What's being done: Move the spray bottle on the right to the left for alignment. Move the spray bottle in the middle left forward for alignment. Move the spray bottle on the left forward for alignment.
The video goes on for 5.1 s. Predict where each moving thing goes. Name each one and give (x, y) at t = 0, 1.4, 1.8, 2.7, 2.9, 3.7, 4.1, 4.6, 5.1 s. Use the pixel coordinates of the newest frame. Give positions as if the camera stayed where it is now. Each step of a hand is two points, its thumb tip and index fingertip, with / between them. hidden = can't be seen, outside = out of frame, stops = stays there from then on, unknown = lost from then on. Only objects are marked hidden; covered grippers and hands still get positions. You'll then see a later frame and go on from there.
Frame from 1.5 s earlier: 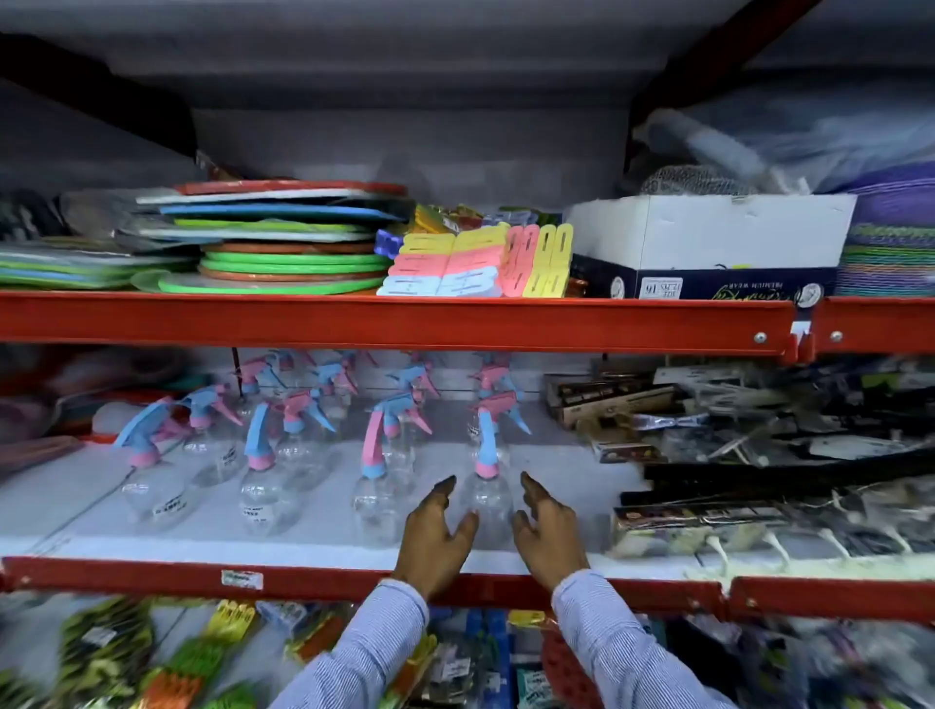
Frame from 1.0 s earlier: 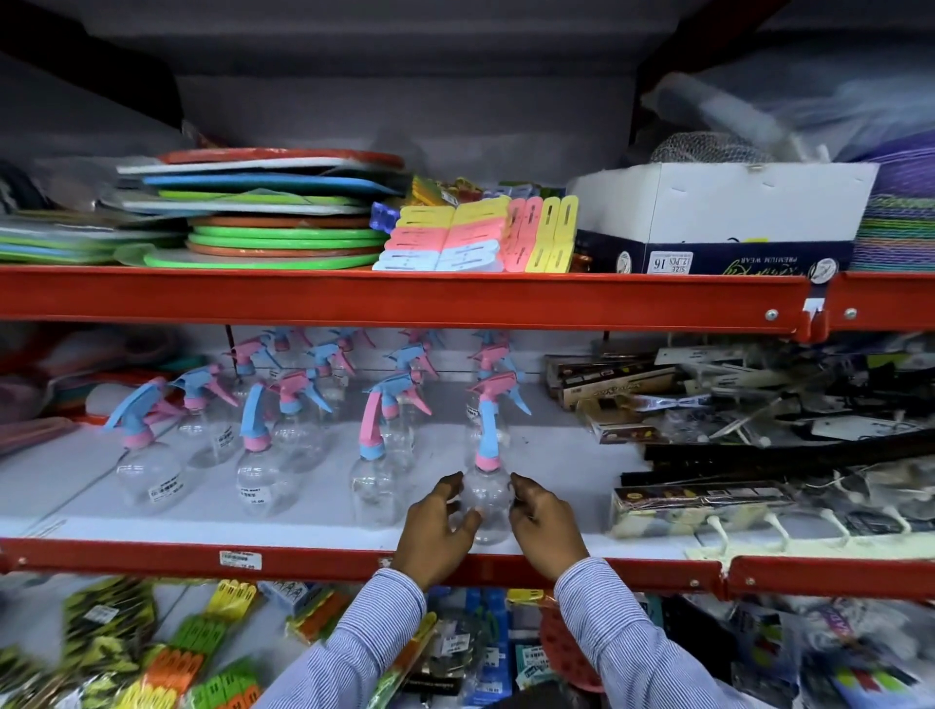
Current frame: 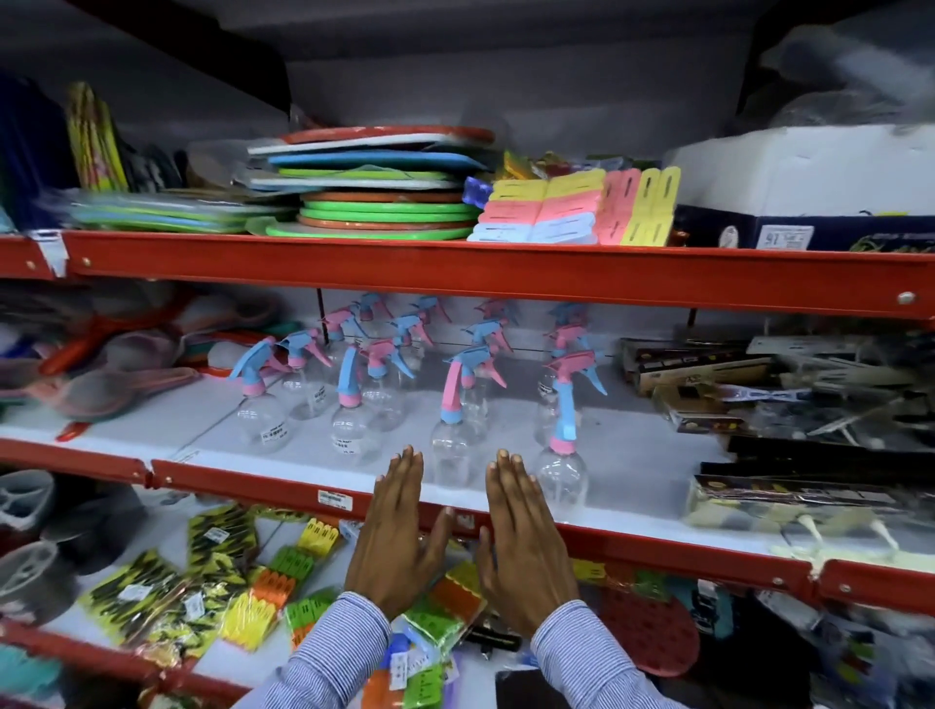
clear spray bottle with blue head and pink trigger: (260, 398) (260, 398) (260, 398) (260, 398) (260, 398) (260, 398) (260, 398) (253, 407) (245, 415)
left hand: (448, 511)/(419, 453) (394, 491)/(384, 446) (295, 485)/(287, 445) (322, 445)/(328, 417) (317, 454)/(325, 423) (206, 486)/(206, 436) (214, 447)/(211, 407) (209, 441)/(229, 405) (195, 449)/(204, 413)
right hand: (485, 529)/(494, 466) (448, 497)/(481, 452) (351, 500)/(372, 448) (350, 454)/(365, 421) (346, 462)/(367, 426) (249, 499)/(277, 441) (249, 451)/(281, 411) stops

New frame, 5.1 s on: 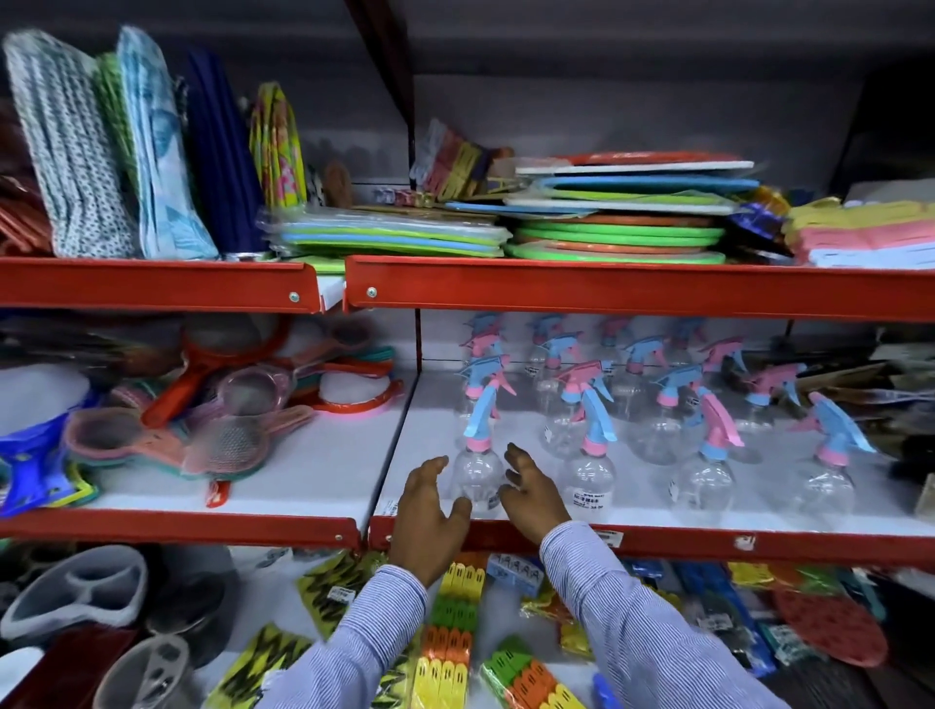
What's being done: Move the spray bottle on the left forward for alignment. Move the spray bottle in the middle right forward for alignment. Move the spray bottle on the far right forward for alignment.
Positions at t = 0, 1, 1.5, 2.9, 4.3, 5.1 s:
left hand: (463, 500)/(449, 458) (473, 498)/(475, 462) (468, 497)/(456, 453) (595, 506)/(575, 469) (718, 519)/(698, 477) (714, 501)/(679, 456)
right hand: (503, 492)/(507, 448) (504, 504)/(498, 466) (537, 508)/(520, 473) (624, 509)/(609, 471) (766, 514)/(752, 477) (743, 509)/(731, 469)

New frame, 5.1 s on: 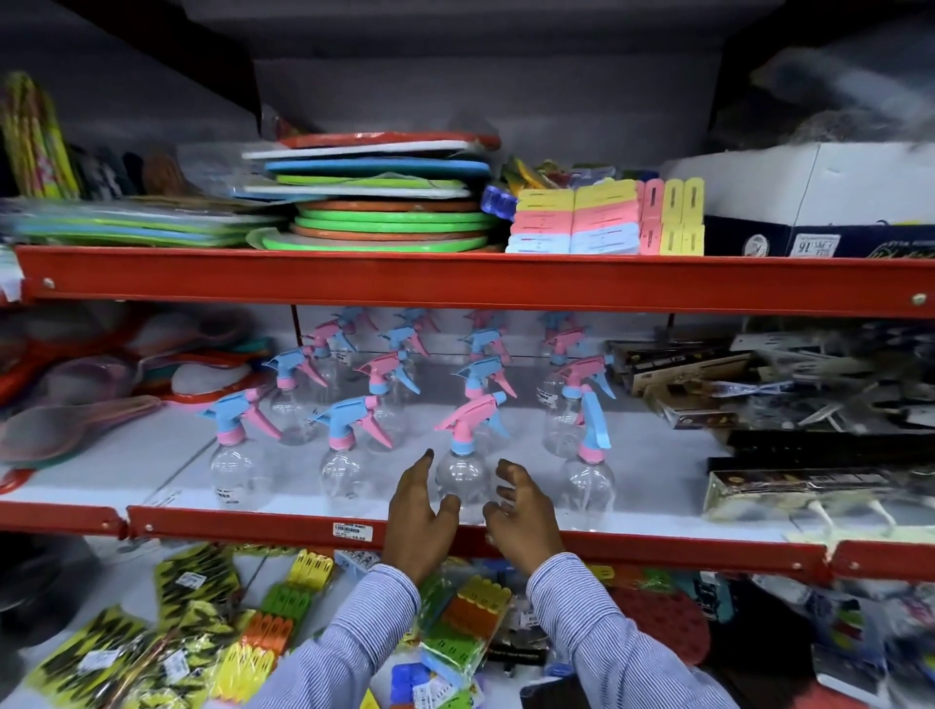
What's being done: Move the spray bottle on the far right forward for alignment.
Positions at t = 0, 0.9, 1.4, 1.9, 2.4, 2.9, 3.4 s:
left hand: (451, 497)/(434, 450) (451, 502)/(441, 458) (495, 515)/(503, 479) (594, 512)/(578, 478) (578, 501)/(553, 457) (583, 509)/(561, 460) (587, 510)/(564, 460)
right hand: (489, 505)/(497, 464) (482, 513)/(486, 473) (586, 523)/(573, 503) (615, 505)/(604, 462) (618, 512)/(615, 473) (613, 517)/(607, 480) (613, 518)/(609, 481)

